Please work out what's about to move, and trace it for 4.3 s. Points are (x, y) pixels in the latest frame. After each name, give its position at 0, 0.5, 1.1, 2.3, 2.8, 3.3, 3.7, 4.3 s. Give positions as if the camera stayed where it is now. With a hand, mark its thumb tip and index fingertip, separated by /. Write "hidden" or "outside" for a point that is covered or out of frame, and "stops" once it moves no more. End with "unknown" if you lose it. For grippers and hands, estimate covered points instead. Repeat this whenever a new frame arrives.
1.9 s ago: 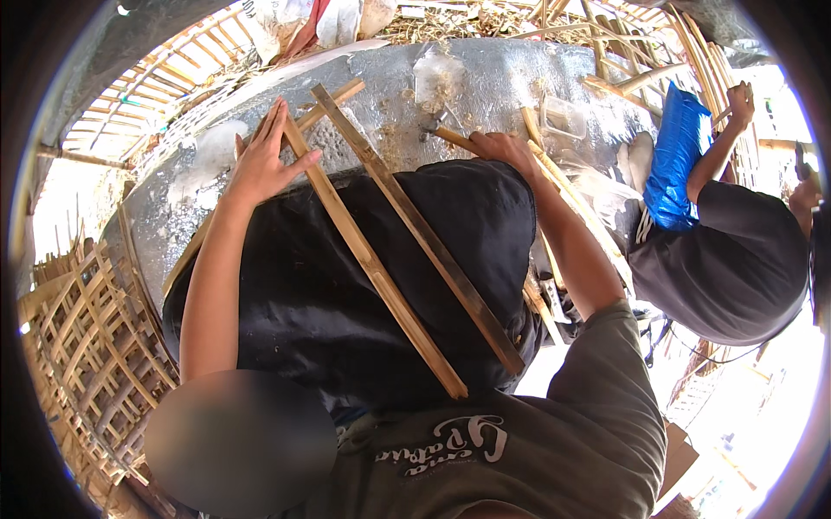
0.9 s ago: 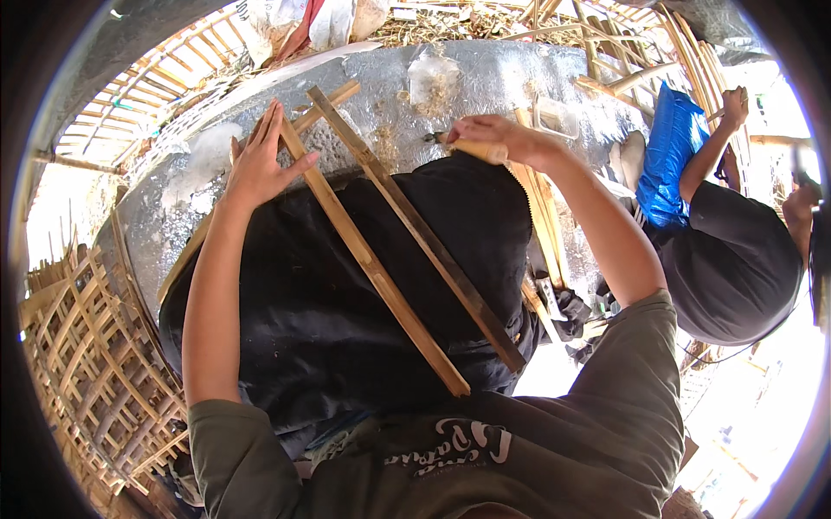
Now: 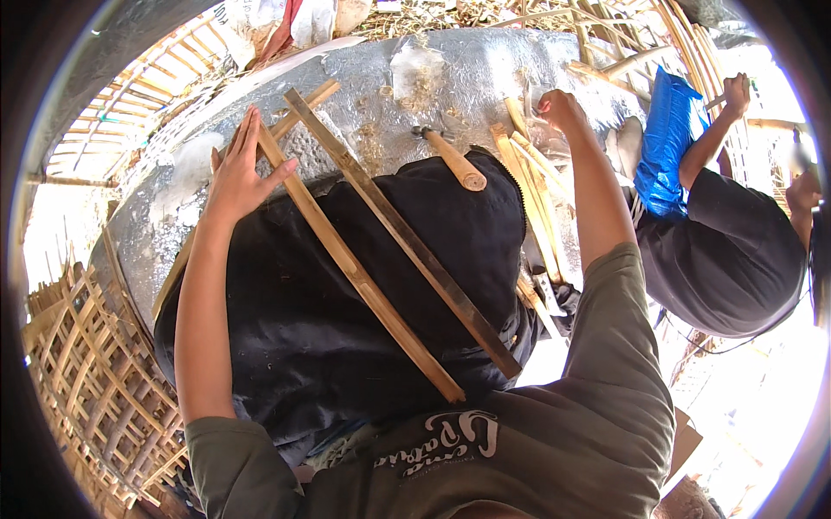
small metal nail: hidden hidden hidden hidden hidden hidden (558, 100) (358, 17)
right hand: (541, 115)/(541, 109) (544, 110)/(542, 106) (547, 101)/(549, 102) (538, 104)/(533, 100) (536, 105)/(531, 99) (536, 100)/(539, 98) (553, 92)/(556, 87) (370, 13)/outside

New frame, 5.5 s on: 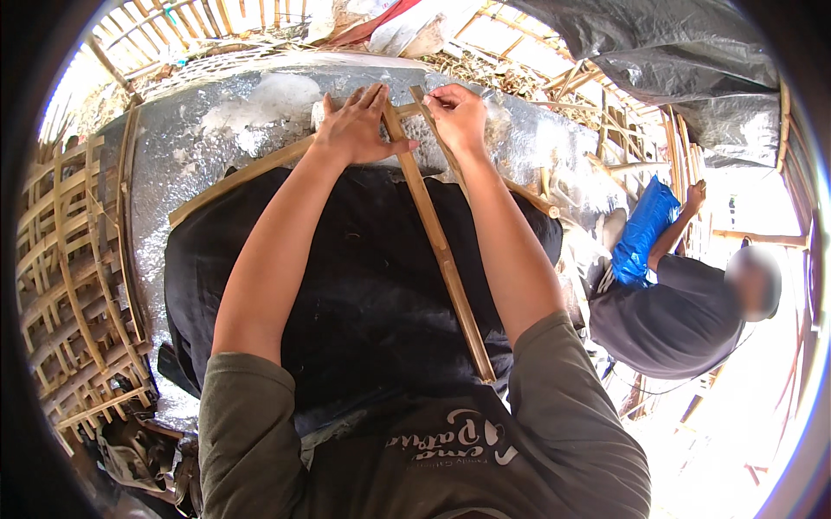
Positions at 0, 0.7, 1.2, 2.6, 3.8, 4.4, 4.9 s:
small metal nail: (426, 95) (407, 88) (470, 71) (443, 89) (387, 99) stops
right hand: (427, 97)/(431, 96) (405, 91)/(407, 87) (471, 71)/(477, 70) (441, 89)/(446, 88) (390, 102)/(392, 99) stops

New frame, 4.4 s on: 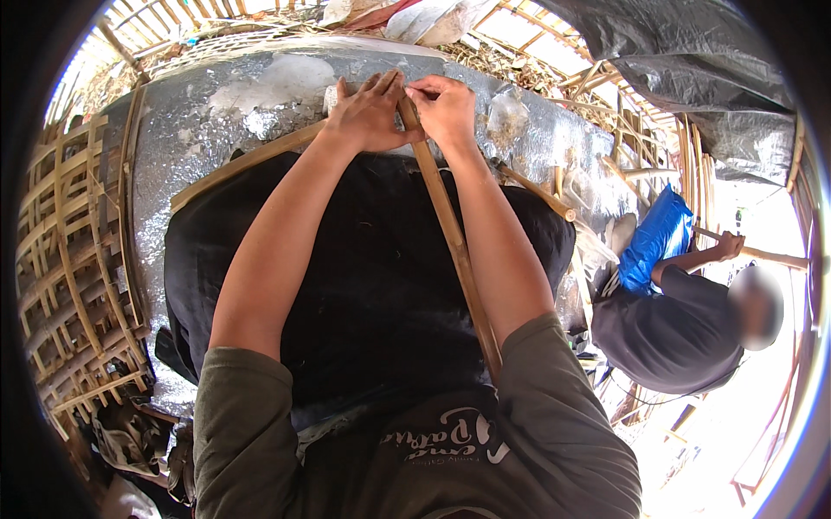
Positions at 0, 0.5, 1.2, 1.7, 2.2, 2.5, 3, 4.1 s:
right hand: (409, 90)/(412, 86) (407, 88)/(408, 84) (414, 93)/(409, 89) (414, 94)/(413, 87) (423, 126)/(433, 110) (421, 203)/(438, 166) (445, 212)/(433, 168) (444, 211)/(433, 168)

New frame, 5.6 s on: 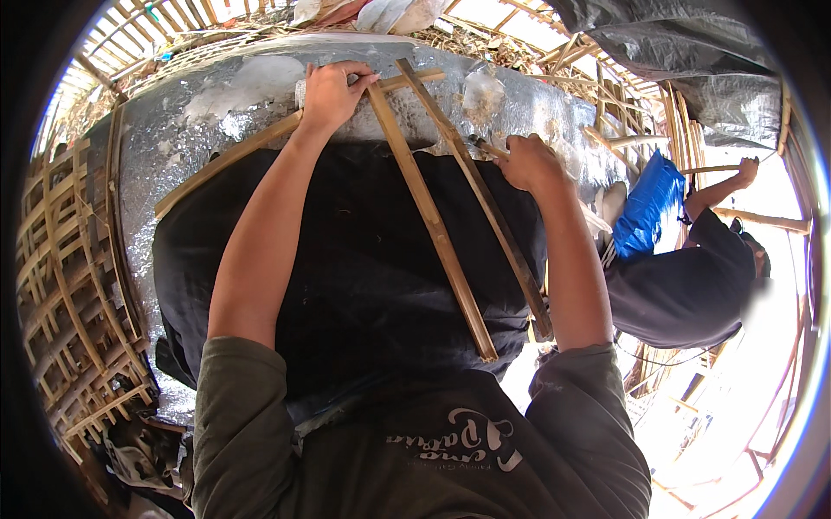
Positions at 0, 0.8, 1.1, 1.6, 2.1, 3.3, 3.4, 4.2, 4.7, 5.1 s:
wooden-handled ball-peen hammer: (500, 154) (531, 145) (564, 88) (451, 86) (450, 74) (430, 84) (441, 78) (446, 87) (522, 213) (531, 226)
right hand: (498, 159)/(513, 151) (527, 149)/(530, 157) (560, 91)/(548, 85) (450, 93)/(456, 89) (442, 78)/(448, 71) (428, 99)/(436, 89) (431, 98)/(438, 89) (439, 96)/(449, 98) (514, 227)/(527, 241) (523, 245)/(529, 255)

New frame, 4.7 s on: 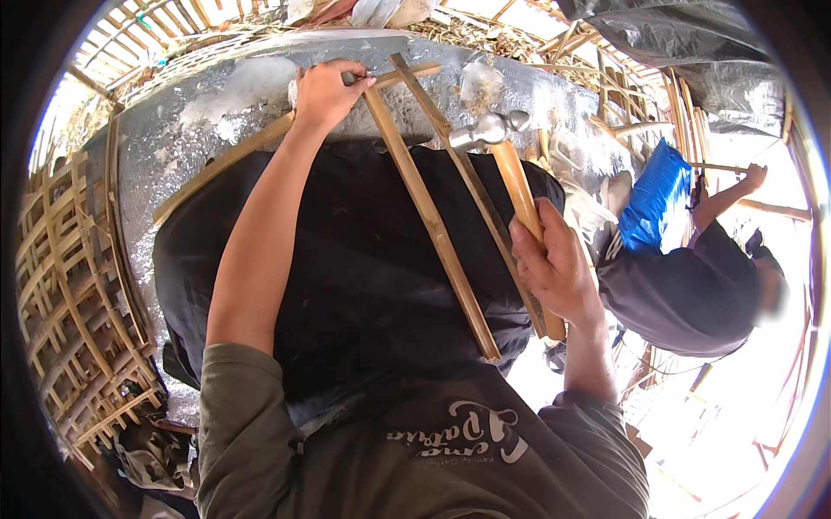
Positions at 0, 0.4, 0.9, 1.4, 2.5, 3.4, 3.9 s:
wooden-handled ball-peen hammer: (523, 208) (534, 221) (525, 221) (515, 213) (513, 156) (441, 58) (428, 67)
left hand: (371, 79)/(363, 75) (376, 84)/(362, 59) (385, 111)/(358, 50) unknown
right hand: (514, 223)/(529, 237) (525, 242)/(531, 251) (518, 244)/(526, 252) (510, 240)/(516, 245) (506, 175)/(515, 179) (433, 76)/(443, 71) (426, 74)/(434, 69)

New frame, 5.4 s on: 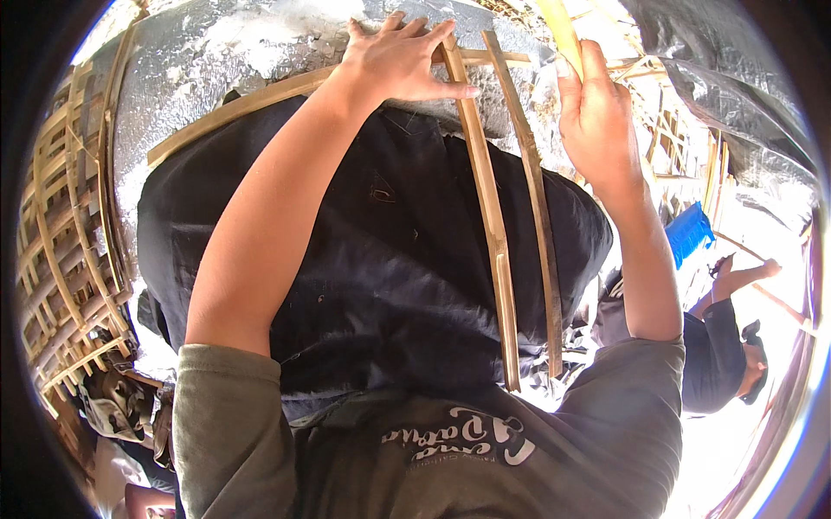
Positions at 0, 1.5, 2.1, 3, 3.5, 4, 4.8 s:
wooden-handled ball-peen hammer: (571, 52) (537, 62) (516, 63) (557, 56) (557, 103) (563, 112) (565, 114)
right hand: (545, 76)/(551, 68) (542, 72)/(548, 61) (523, 79)/(525, 57) (544, 57)/(549, 53) (555, 71)/(543, 99) (561, 86)/(547, 113) (563, 88)/(546, 112)

